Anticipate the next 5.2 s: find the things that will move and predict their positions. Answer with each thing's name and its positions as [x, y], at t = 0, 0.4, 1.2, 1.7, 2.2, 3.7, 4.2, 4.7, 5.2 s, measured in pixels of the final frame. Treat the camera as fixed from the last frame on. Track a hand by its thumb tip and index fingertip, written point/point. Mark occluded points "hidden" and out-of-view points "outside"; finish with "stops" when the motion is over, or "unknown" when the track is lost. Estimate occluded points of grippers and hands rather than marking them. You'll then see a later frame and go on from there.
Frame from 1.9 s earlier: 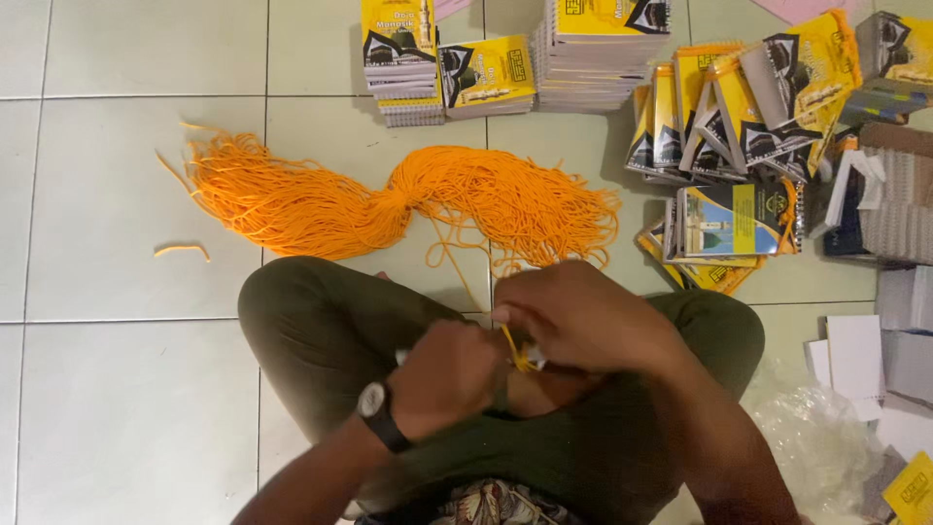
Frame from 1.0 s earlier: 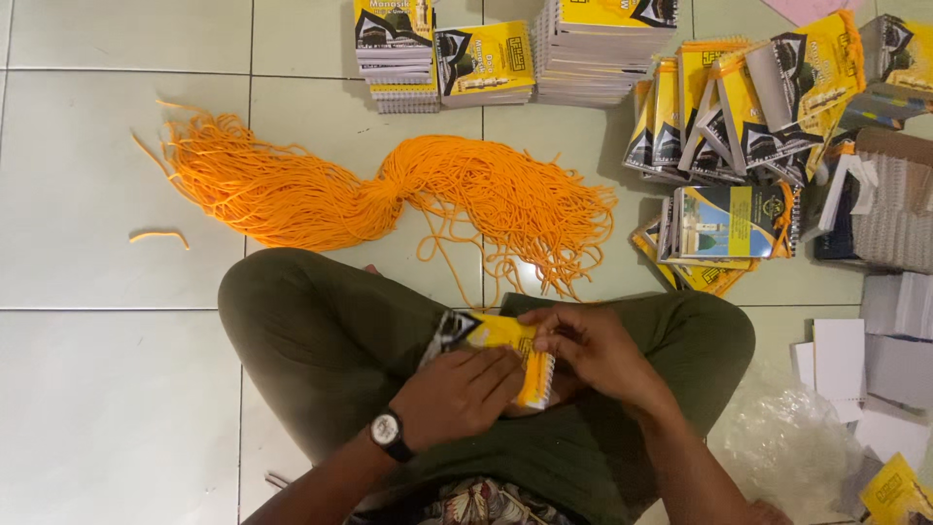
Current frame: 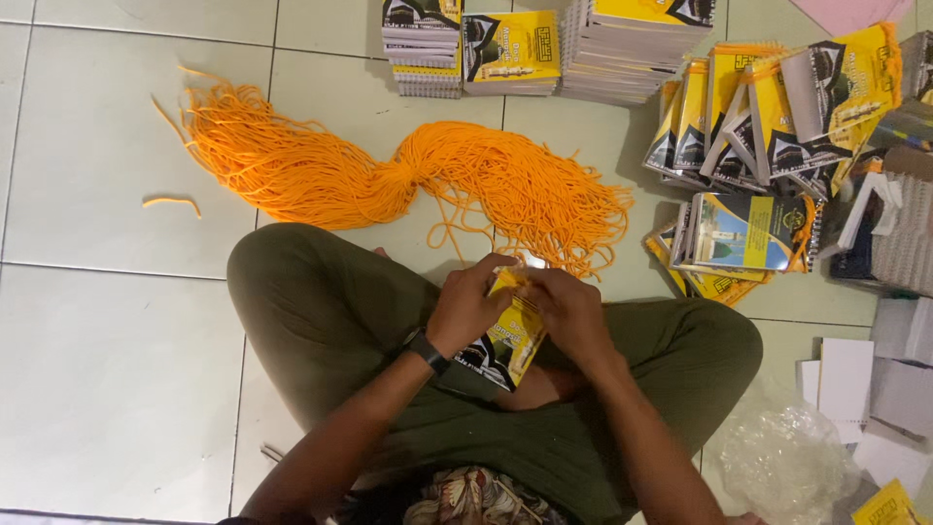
yellow spiral booklet: [500, 332] [496, 335] [500, 337] [497, 337] [499, 336] [788, 229] [773, 229] stops
left hand: [507, 288]/[515, 261] [494, 294]/[503, 275] [486, 293]/[494, 284] [495, 278]/[499, 278] [501, 278]/[506, 281] [457, 209]/[446, 217] [515, 225]/[519, 228] [487, 180]/[490, 175] [450, 216]/[456, 164]
right hand: [532, 288]/[526, 274] [505, 287]/[513, 277] [505, 288]/[507, 283] [513, 287]/[511, 290] [520, 280]/[521, 281] [779, 225]/[872, 250] [503, 274]/[504, 267] [559, 264]/[528, 258] [680, 254]/[628, 249]

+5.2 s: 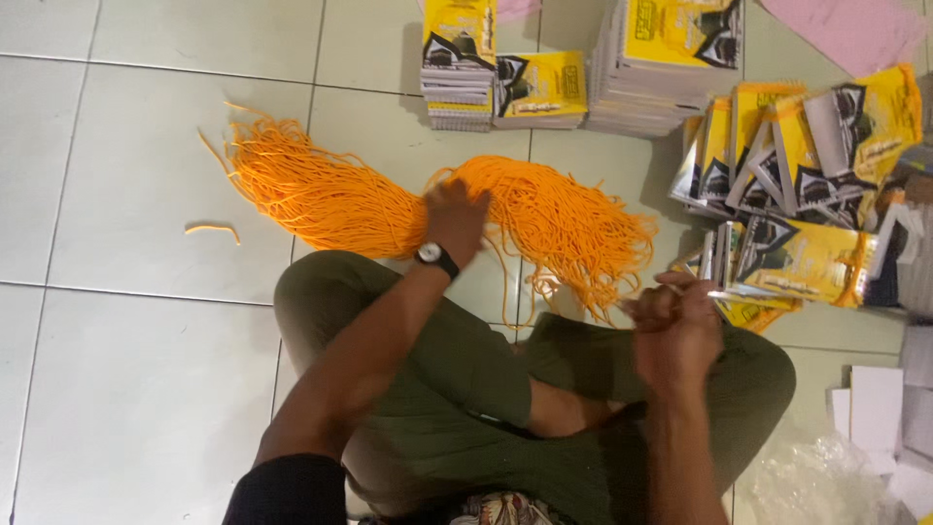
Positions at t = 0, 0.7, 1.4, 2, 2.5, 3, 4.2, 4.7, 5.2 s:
large bundle of orange cords: [443, 216] [443, 216] [452, 210] [466, 219] [436, 210] [430, 177] [376, 107] [167, 91] [374, 149]
small bunch of orange cords: hidden hidden hidden hidden [631, 202] [816, 253] [504, 277] stops
left hand: [478, 241]/[485, 192] [531, 241]/[525, 248] [469, 238]/[471, 210] [476, 241]/[490, 207] [440, 209]/[443, 192] [422, 156]/[418, 140] outside/[214, 38] outside [416, 120]/[433, 97]
right hand: [716, 283]/[663, 277] [704, 284]/[682, 267] [659, 275]/[646, 268] [500, 236]/[502, 229] [700, 197]/[691, 191] [868, 222]/[862, 220] [523, 292]/[512, 262] [521, 281]/[511, 236] [546, 280]/[540, 249]

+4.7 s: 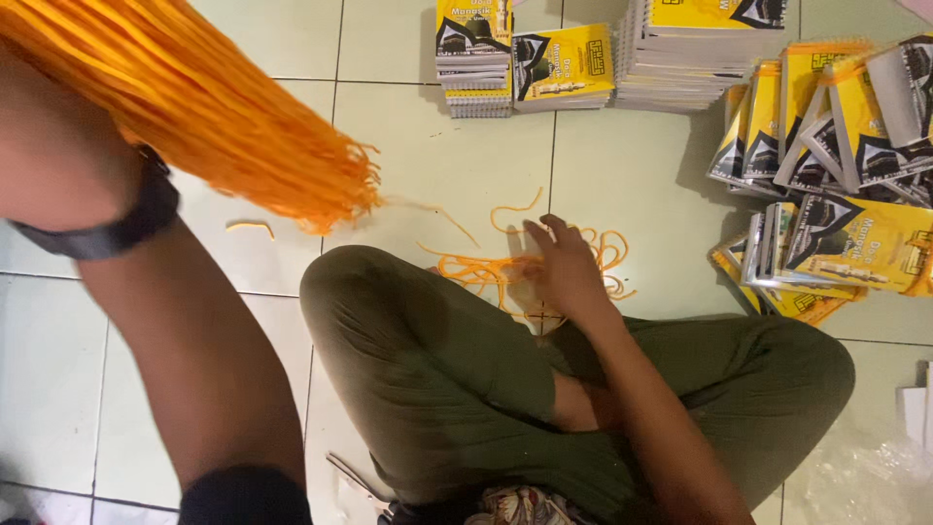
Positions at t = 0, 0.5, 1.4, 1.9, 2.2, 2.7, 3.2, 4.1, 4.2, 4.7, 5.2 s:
large bundle of orange cords: [197, 102] [383, 145] [407, 184] stops
yellow spiral booklet: [474, 20] [474, 20] [474, 20] [474, 20] [471, 18] [465, 87] [579, 213] [580, 191] [584, 194] [583, 242] [583, 249]
small bunch of orange cords: [525, 270] [517, 270] [557, 276] stops
single orange cord: hidden hidden [580, 266] [583, 260] [585, 267] [612, 259] [622, 252] [641, 219] [642, 221] [695, 220] [686, 219]
left hand: outside/[23, 79] [416, 114]/[431, 90] [530, 113]/[552, 73] [492, 78]/[523, 30] [501, 71]/[474, 39] [484, 116]/[477, 105] [578, 221]/[581, 211] [577, 204]/[582, 181] [578, 202]/[583, 185] [586, 225]/[593, 212] [595, 232]/[601, 220]
right hand: [541, 273]/[530, 227] [566, 272]/[559, 239] [586, 260]/[582, 249] [590, 254]/[587, 253] [590, 254]/[586, 255] [618, 242]/[613, 240] [633, 241]/[630, 237] [657, 226]/[650, 226] [653, 224]/[650, 222] [705, 224]/[706, 219] [695, 220]/[696, 216]

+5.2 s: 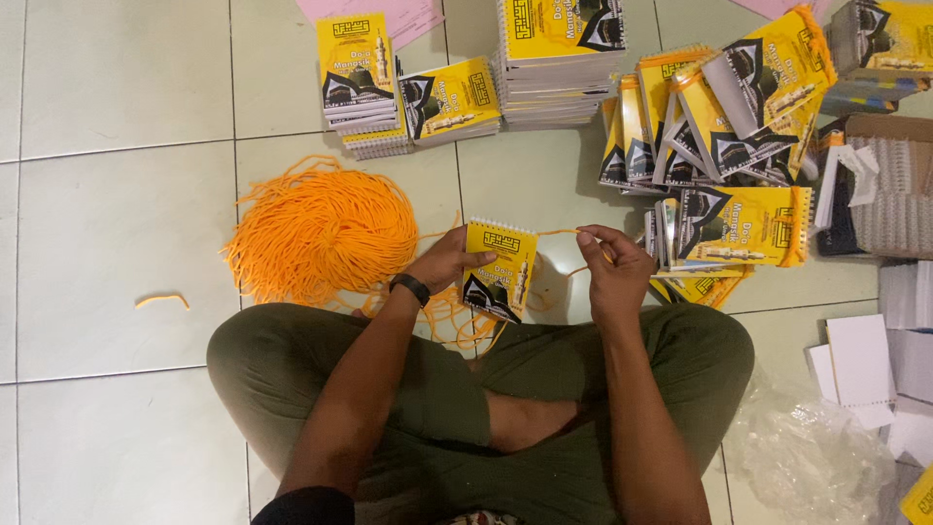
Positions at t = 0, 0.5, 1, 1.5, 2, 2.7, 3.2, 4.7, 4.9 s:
yellow spiral booklet: [499, 270] [497, 272] [496, 279] [498, 284] [497, 282] [494, 283] [477, 267] [444, 256] [444, 256]
single orange cord: [574, 232] [560, 240] [541, 252] [541, 261] [546, 263] [536, 256] [478, 215] [514, 244] [513, 242]
left hand: [501, 255]/[506, 242] [503, 260]/[510, 244] [507, 267]/[516, 251] [507, 274]/[516, 260] [506, 272]/[512, 260] [506, 268]/[516, 248] [418, 186]/[442, 193] [482, 249]/[481, 266] [496, 252]/[493, 273]
right hand: [581, 231]/[582, 228] [564, 242]/[564, 240] [545, 245]/[542, 232] [522, 257]/[555, 211] [557, 255]/[564, 224] [528, 252]/[540, 222] [514, 239]/[519, 219] [563, 250]/[565, 244] [544, 241]/[543, 237]

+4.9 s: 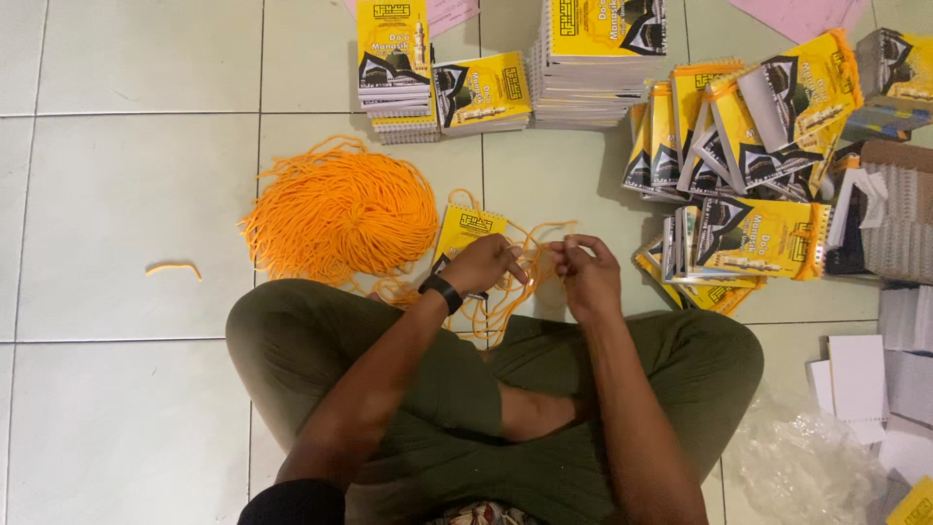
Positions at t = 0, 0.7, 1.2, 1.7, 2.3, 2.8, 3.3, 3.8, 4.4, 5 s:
single orange cord: [536, 241] [524, 243] [525, 242] [507, 249] [506, 255] [538, 257] [533, 262] [538, 252] stops
left hand: [520, 249]/[514, 270] [523, 230]/[528, 251] [527, 243]/[529, 241] [499, 211]/[500, 210] [491, 200]/[494, 198] [534, 248]/[543, 253] [531, 272]/[535, 277] [543, 244]/[549, 258] [534, 258]/[533, 255] [537, 256]/[536, 250]
right hand: [566, 242]/[565, 238] [522, 253]/[522, 253] [526, 252]/[528, 257] [516, 295]/[523, 300] [514, 322]/[526, 327] [551, 259]/[547, 246] [529, 277]/[531, 262] [550, 249]/[552, 244] [542, 252]/[539, 254] [544, 253]/[541, 251]

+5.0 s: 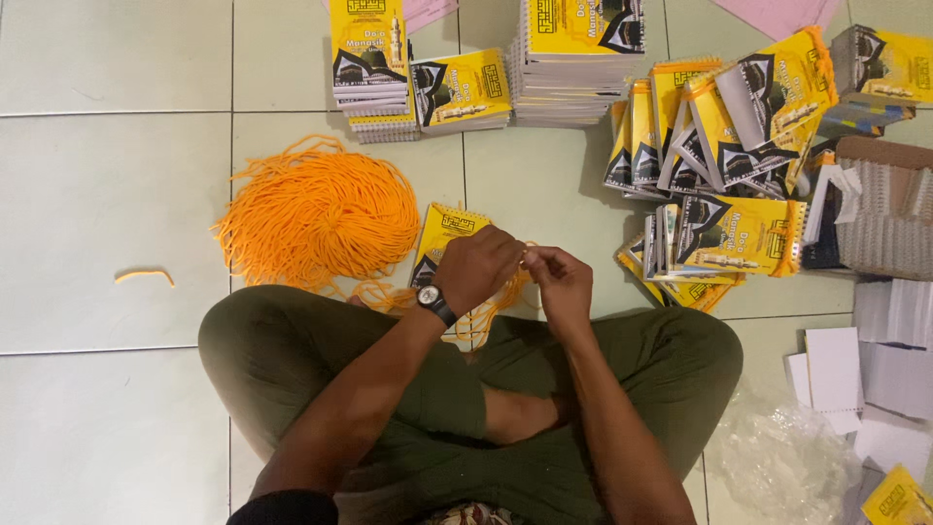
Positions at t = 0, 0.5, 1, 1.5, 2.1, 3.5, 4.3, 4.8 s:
yellow spiral booklet: [448, 246] [448, 246] [448, 246] [448, 246] [468, 259] [432, 333] [470, 429] [516, 388]
single orange cord: [525, 254] [529, 256] [523, 254] [525, 257] [586, 282] [524, 318] [476, 358] [510, 343]
left hand: [521, 256]/[520, 250] [523, 258]/[520, 255] [518, 246]/[510, 241] [515, 267]/[511, 263] [474, 255]/[454, 236] [427, 306]/[437, 290] [504, 378]/[484, 392] [515, 364]/[522, 363]
right hand: [527, 253]/[525, 250] [538, 253]/[531, 253] [520, 257]/[522, 260] [530, 259]/[526, 261] [717, 348]/[709, 333] [571, 307]/[554, 278] [483, 353]/[477, 347] [517, 355]/[517, 342]

